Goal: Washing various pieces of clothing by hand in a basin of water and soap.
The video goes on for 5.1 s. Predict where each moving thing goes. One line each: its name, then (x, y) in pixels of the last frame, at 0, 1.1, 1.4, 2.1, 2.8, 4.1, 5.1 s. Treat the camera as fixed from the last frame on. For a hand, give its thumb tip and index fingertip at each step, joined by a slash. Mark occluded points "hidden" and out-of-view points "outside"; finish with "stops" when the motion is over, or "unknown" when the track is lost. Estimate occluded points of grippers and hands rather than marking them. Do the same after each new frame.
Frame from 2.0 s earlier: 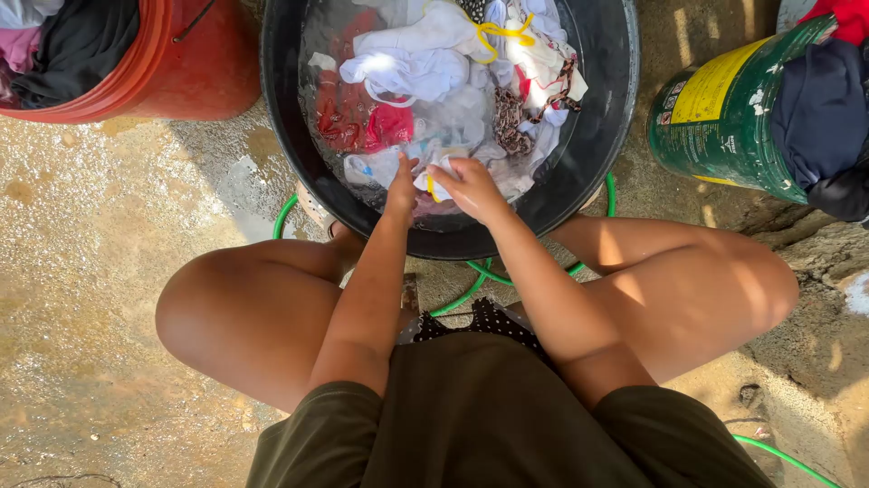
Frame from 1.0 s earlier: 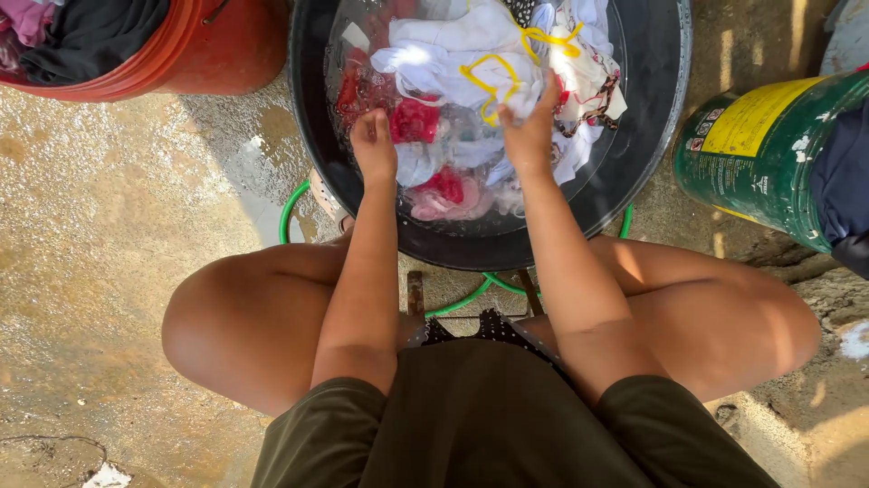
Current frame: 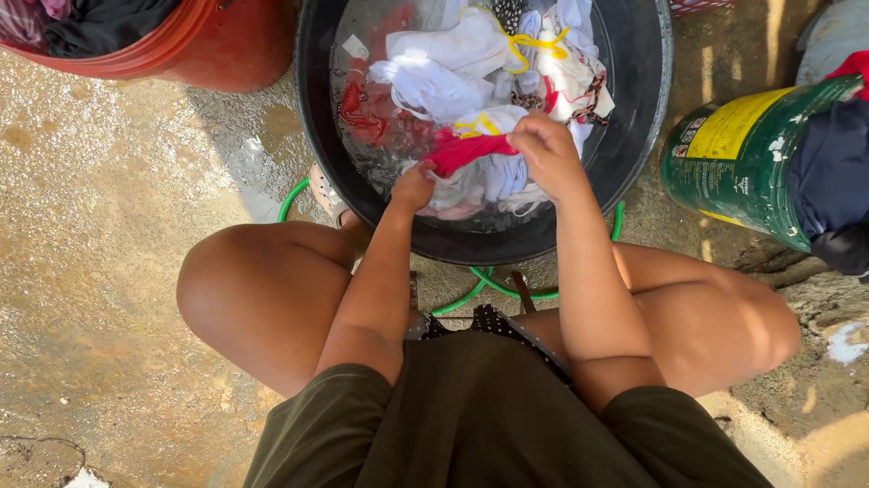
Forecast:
white garment with blue patches and yellow trim: (489, 133) (487, 161) (472, 146) (506, 165) (550, 151) hidden hidden
small bright red garment: (468, 150) (477, 124) stops
left hand: (425, 177)/(429, 160) (450, 150)/(447, 157) (423, 130)/(400, 126) (497, 212)/(476, 123) (546, 193)/(573, 129) (470, 148)/(468, 149) (449, 151)/(449, 150)
right hand: (508, 139)/(514, 147) (521, 151)/(525, 148) (521, 148)/(523, 147) (523, 165)/(536, 146) (588, 131)/(564, 119) outside (449, 201)/(450, 191)

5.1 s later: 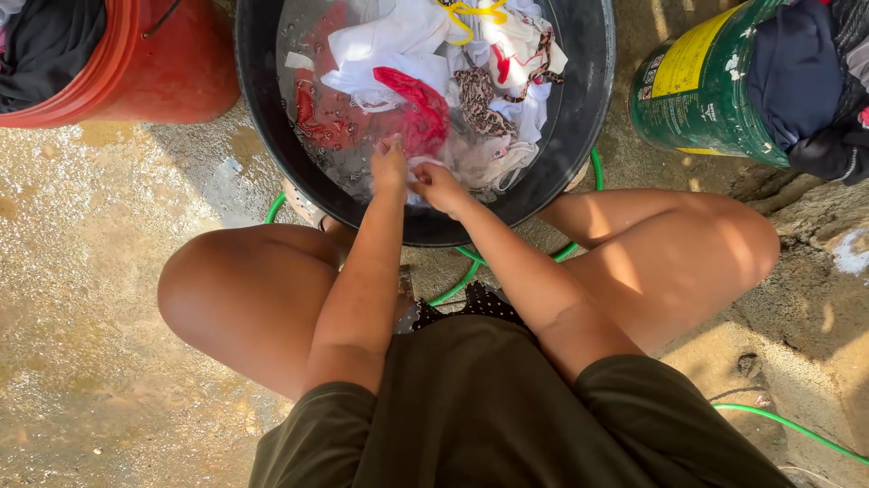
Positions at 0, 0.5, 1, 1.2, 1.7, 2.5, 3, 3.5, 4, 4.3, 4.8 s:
cream printed underwear with red trim: (519, 52) (519, 52) (519, 52) (519, 52) (527, 49) (518, 95) (464, 132) (469, 156) (437, 141) (408, 103) (405, 112)
left hand: (398, 137)/(399, 137) (412, 138)/(407, 139) (415, 149)/(406, 149) (407, 144)/(401, 142) (431, 159)/(421, 158) (410, 140)/(403, 135) (410, 143)/(414, 147) (455, 141)/(454, 145) (396, 128)/(390, 129) (370, 139)/(369, 139) (363, 167)/(356, 160)
right hand: (408, 185)/(408, 176) (517, 166)/(523, 137) (421, 201)/(414, 196) (460, 143)/(462, 133) (500, 105)/(519, 78) (498, 96)/(502, 91) (430, 178)/(440, 169) (492, 120)/(471, 121) (487, 119)/(473, 123) (441, 121)/(441, 121) (457, 108)/(463, 106)

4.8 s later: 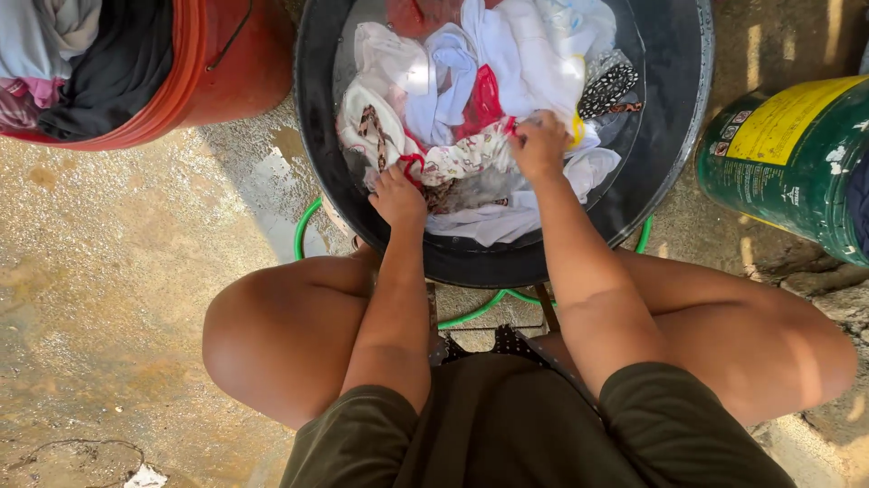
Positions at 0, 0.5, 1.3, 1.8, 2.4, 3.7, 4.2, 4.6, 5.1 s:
cream printed underwear with red trim: (464, 155) (486, 184) (506, 182) (497, 158) (557, 162) (489, 172) (554, 165) outside hidden
white sock: (591, 169) (591, 169) (591, 169) (591, 169) (591, 169) (591, 169) (591, 169) (591, 169) (591, 136)
left hand: (402, 180)/(396, 171) (446, 211)/(442, 209) (519, 181)/(496, 162) (468, 213)/(452, 157) (500, 179)/(495, 102) (473, 135)/(484, 134) (509, 163)/(511, 144) (516, 168)/(509, 155) (493, 146)/(492, 144)
right hand: (511, 139)/(517, 137) (495, 231)/(504, 227) (513, 177)/(526, 147) (490, 200)/(488, 193) (640, 161)/(631, 134) (501, 148)/(498, 156) (576, 144)/(568, 121) outside (546, 162)/(582, 141)

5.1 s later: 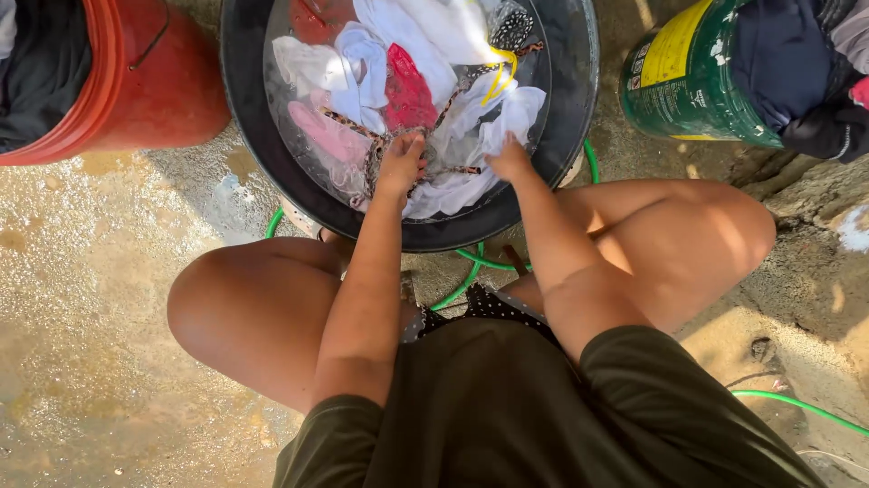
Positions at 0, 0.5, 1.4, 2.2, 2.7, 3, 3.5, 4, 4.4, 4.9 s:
white underwear with yellow trim: (482, 47) (482, 47) (482, 47) (482, 47) (482, 47) (477, 85) (457, 184) (451, 232) (427, 226) (419, 193)
white sock: (513, 119) (429, 173) (456, 98) (368, 167) (371, 158) (356, 160) stops
left hand: (420, 138)/(421, 139) (384, 147)/(409, 150) (388, 92)/(389, 83) (318, 173)/(324, 188) (385, 165)/(385, 174) (384, 182)/(383, 190) (403, 182)/(407, 188) (444, 179)/(443, 174) (382, 182)/(380, 189) (433, 253)/(420, 222)
right hand: (483, 153)/(510, 127) (440, 152)/(432, 153) (512, 86)/(514, 77) (389, 171)/(389, 156) (518, 107)/(527, 101) (491, 136)/(498, 137) (460, 212)/(467, 212) (489, 157)/(476, 158) (454, 178)/(441, 179) (456, 222)/(447, 215)

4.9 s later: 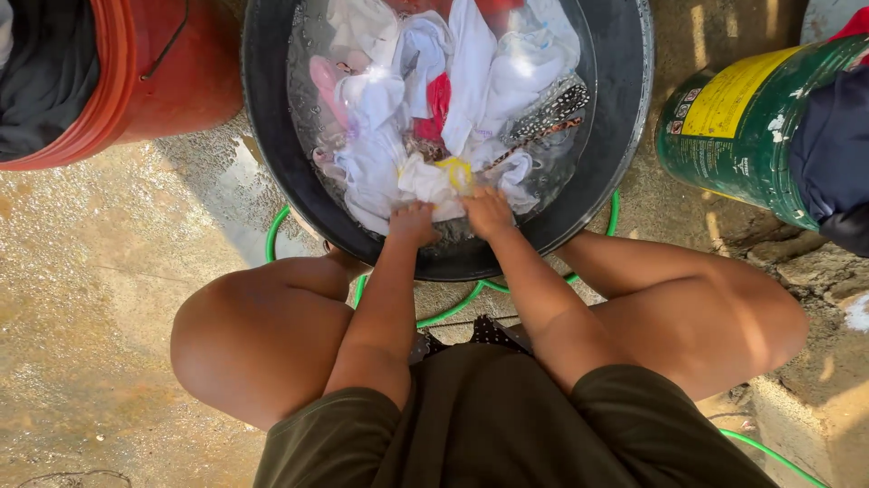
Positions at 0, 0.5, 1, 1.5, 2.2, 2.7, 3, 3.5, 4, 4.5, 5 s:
white underwear with yellow trim: (437, 182) (472, 230) (522, 262) (493, 219) (471, 141) outside hidden hidden hidden hidden hidden
white underwear with blue floral print: (536, 54) (536, 54) (536, 54) (536, 54) (536, 54) (536, 54) (536, 54) (544, 6) (521, 96) (521, 147) (476, 194)
left hand: (440, 238)/(430, 203) (464, 207)/(420, 123) (503, 231)/(543, 139) (437, 108)/(495, 103) (394, 94)/(469, 95) (409, 106)/(431, 102) (408, 97)/(420, 96) (428, 153)/(440, 154) (437, 157)/(447, 158) (426, 127)/(447, 123) (453, 150)/(450, 163)
right hand: (469, 209)/(459, 200) (484, 173)/(478, 129) (562, 141)/(500, 136) (481, 159)/(497, 182) (489, 124)/(492, 88) outside outside (504, 40)/(506, 23) (496, 170)/(494, 165) (605, 96)/(579, 100) (477, 148)/(463, 145)

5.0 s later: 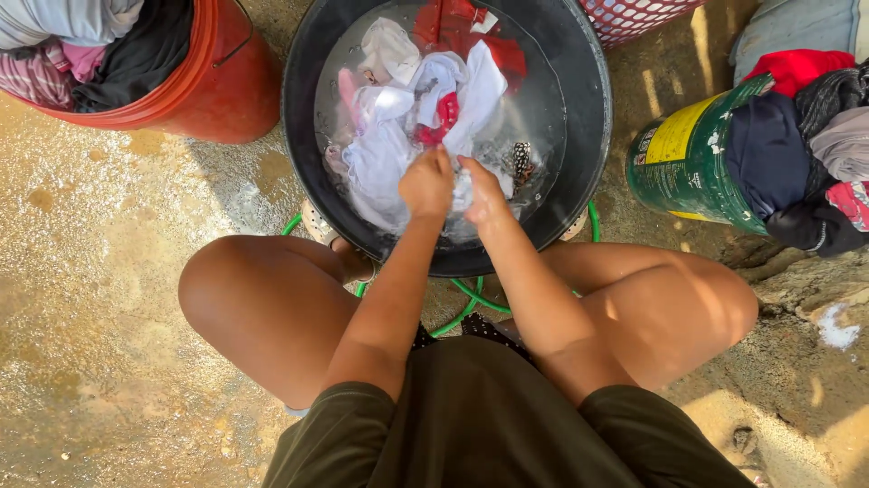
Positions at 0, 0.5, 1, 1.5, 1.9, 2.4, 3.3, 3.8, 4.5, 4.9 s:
white underwear with blue floral print: (462, 187) (430, 153) (434, 169) (434, 207) (451, 160) (470, 159) (416, 137) (432, 150) (491, 95) (452, 89)
leopard print underwear: hidden hidden hidden hidden (450, 140) (465, 133) (381, 84) stops
sheer off-white garment: (390, 50) (390, 50) (398, 40) (448, 168) hidden hidden hidden hidden hidden hidden
left hand: (443, 146)/(440, 160) (391, 142)/(388, 145) (418, 170)/(404, 163) (436, 213)/(418, 212) (445, 159)/(445, 151) (457, 156)/(455, 120) (438, 116)/(435, 101) (424, 178)/(414, 135) (477, 122)/(484, 41) (438, 68)/(440, 61)
right hand: (465, 157)/(454, 157) (442, 97)/(443, 97) (423, 69)/(425, 57) (467, 206)/(472, 201) (434, 152)/(443, 141) (470, 140)/(472, 109) (450, 140)/(452, 125) (462, 167)/(458, 154) (528, 63)/(475, 77) (456, 52)/(462, 77)

